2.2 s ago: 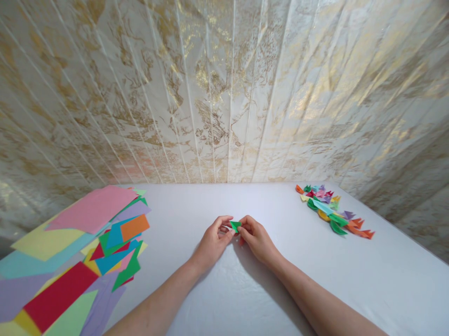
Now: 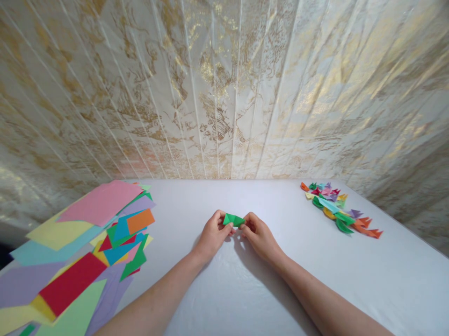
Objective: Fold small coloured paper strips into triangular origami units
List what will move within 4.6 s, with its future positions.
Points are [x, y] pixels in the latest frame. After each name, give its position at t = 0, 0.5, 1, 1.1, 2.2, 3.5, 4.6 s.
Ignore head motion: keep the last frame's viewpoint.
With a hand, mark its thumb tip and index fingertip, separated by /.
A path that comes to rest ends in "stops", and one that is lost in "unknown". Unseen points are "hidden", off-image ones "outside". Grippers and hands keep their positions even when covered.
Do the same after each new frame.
small folded green paper piece: [234, 220] [233, 222] [232, 221] [233, 221] [241, 226] stops
left hand: [235, 223]/[229, 222] [236, 226]/[230, 225] [235, 224]/[230, 223] [234, 225]/[231, 222] [234, 231]/[239, 221] [236, 232]/[240, 230] [234, 228]/[237, 229]

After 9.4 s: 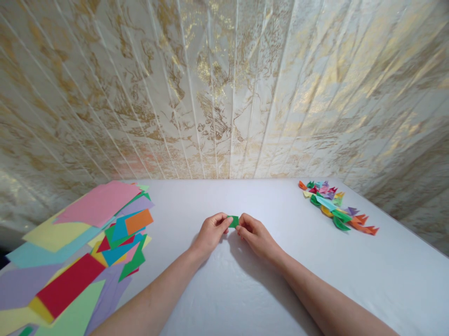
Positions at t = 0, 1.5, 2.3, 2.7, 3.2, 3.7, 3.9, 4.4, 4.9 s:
left hand: [235, 218]/[229, 228] [237, 221]/[235, 233] [236, 223]/[233, 230] [236, 222]/[233, 229] [233, 216]/[230, 225] [238, 225]/[235, 232] stops
right hand: [238, 228]/[242, 233] [240, 217]/[241, 233] [238, 218]/[240, 235] [238, 220]/[238, 235] [235, 230]/[235, 237] [238, 219]/[240, 228] [241, 218]/[239, 227] stops

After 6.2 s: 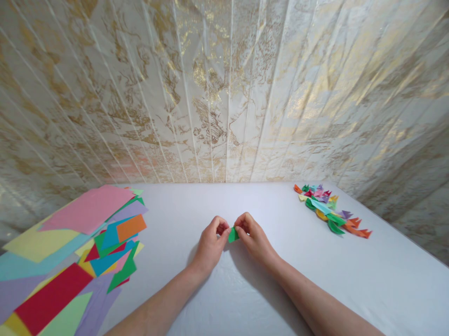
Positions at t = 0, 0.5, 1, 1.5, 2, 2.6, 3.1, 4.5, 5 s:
small folded green paper piece: [233, 234] [231, 234] [231, 232] [232, 230] [232, 224] [230, 230] [231, 231] [226, 225] [227, 223]
right hand: [238, 228]/[237, 227] [234, 229]/[234, 236] [232, 229]/[238, 239] [234, 225]/[238, 238] [234, 224]/[239, 237] [230, 230]/[235, 236] [229, 232]/[233, 238] [237, 229]/[231, 227] [235, 228]/[230, 226]

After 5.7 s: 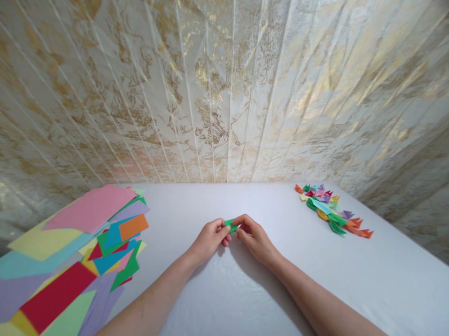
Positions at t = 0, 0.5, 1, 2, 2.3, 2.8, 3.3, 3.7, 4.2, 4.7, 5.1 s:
left hand: [234, 226]/[228, 235] [235, 228]/[229, 234] [234, 231]/[230, 236] [232, 239]/[240, 236] [233, 238]/[239, 238] [234, 245]/[240, 238] [234, 246]/[240, 237] stops
right hand: [238, 230]/[233, 228] [238, 228]/[236, 227] [237, 226]/[238, 228] [245, 229]/[241, 231] [245, 228]/[241, 231] [244, 227]/[242, 229] [246, 228]/[243, 230] [244, 227]/[243, 230] [245, 225]/[243, 228] [249, 224]/[248, 225] [244, 227]/[243, 229]

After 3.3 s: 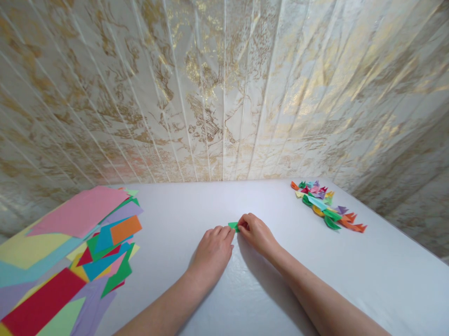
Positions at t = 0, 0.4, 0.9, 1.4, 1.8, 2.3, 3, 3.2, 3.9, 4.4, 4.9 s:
right hand: [242, 227]/[239, 229] [240, 226]/[239, 228] [241, 224]/[240, 227] [245, 223]/[244, 223] [241, 226]/[240, 228] [240, 225]/[239, 227] [240, 225]/[239, 227] [239, 225]/[239, 227] [247, 223]/[241, 223] [245, 233]/[236, 232] [243, 239]/[237, 234]

